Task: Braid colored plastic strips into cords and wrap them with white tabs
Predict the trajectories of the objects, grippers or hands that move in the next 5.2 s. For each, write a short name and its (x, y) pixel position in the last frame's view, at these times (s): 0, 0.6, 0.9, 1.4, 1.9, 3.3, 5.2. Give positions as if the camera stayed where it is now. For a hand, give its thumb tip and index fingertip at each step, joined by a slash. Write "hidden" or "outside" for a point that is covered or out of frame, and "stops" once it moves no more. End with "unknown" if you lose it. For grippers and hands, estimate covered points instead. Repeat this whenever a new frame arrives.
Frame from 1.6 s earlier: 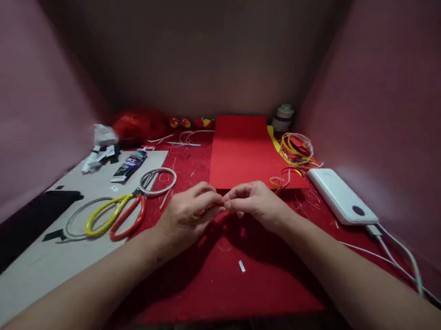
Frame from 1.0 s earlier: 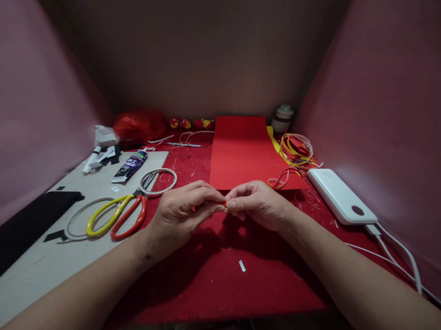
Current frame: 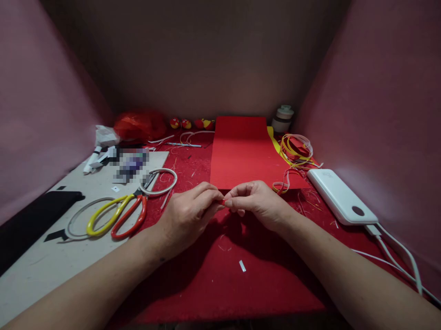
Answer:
long red strip with a rolled end: (223, 202) (223, 203) (222, 202) (219, 204) (223, 200) (259, 166) hidden
left hand: (222, 203)/(224, 202) (224, 205)/(224, 204) (226, 204)/(224, 202) (221, 204)/(224, 206) (222, 204)/(228, 203) (222, 197)/(231, 189) (285, 301)/(313, 322)
right hand: (223, 205)/(226, 208) (225, 207)/(222, 207) (224, 206)/(224, 206) (222, 208)/(222, 207) (221, 206)/(222, 206) (263, 172)/(259, 167) unknown

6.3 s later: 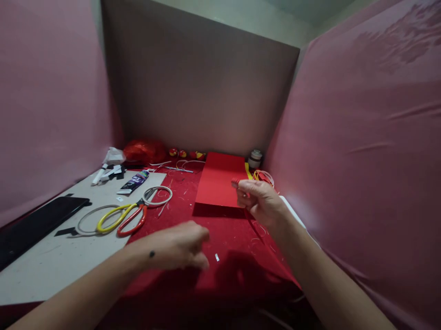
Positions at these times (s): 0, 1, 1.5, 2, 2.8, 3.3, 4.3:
long red strip with a rolled end: (234, 183) (215, 195) (221, 200) (224, 200) (223, 203) (222, 204) (221, 207)
left hand: (219, 233)/(218, 236) (208, 194)/(212, 189) (220, 202)/(219, 203) (223, 198)/(223, 200) (134, 245)/(146, 242) (125, 243)/(138, 239) (84, 185)/(79, 180)
right hand: (238, 182)/(237, 185) (219, 198)/(217, 198) (221, 202)/(223, 206) (225, 200)/(227, 204) (224, 202)/(225, 206) (224, 203)/(229, 209) (221, 206)/(220, 210)

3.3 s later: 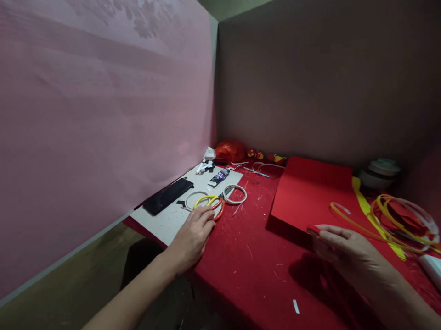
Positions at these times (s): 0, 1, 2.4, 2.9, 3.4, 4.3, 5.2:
long red strip with a rolled end: (313, 230) (310, 234) hidden (302, 235) (326, 230) (325, 224) (327, 225)
left hand: (210, 227)/(218, 227) (193, 170)/(191, 167) (190, 176)/(188, 175) (210, 170)/(208, 173) (318, 226)/(315, 228) (327, 227)/(326, 227) (333, 231)/(331, 230)
right hand: (319, 232)/(324, 242) (312, 233)/(307, 236) unknown

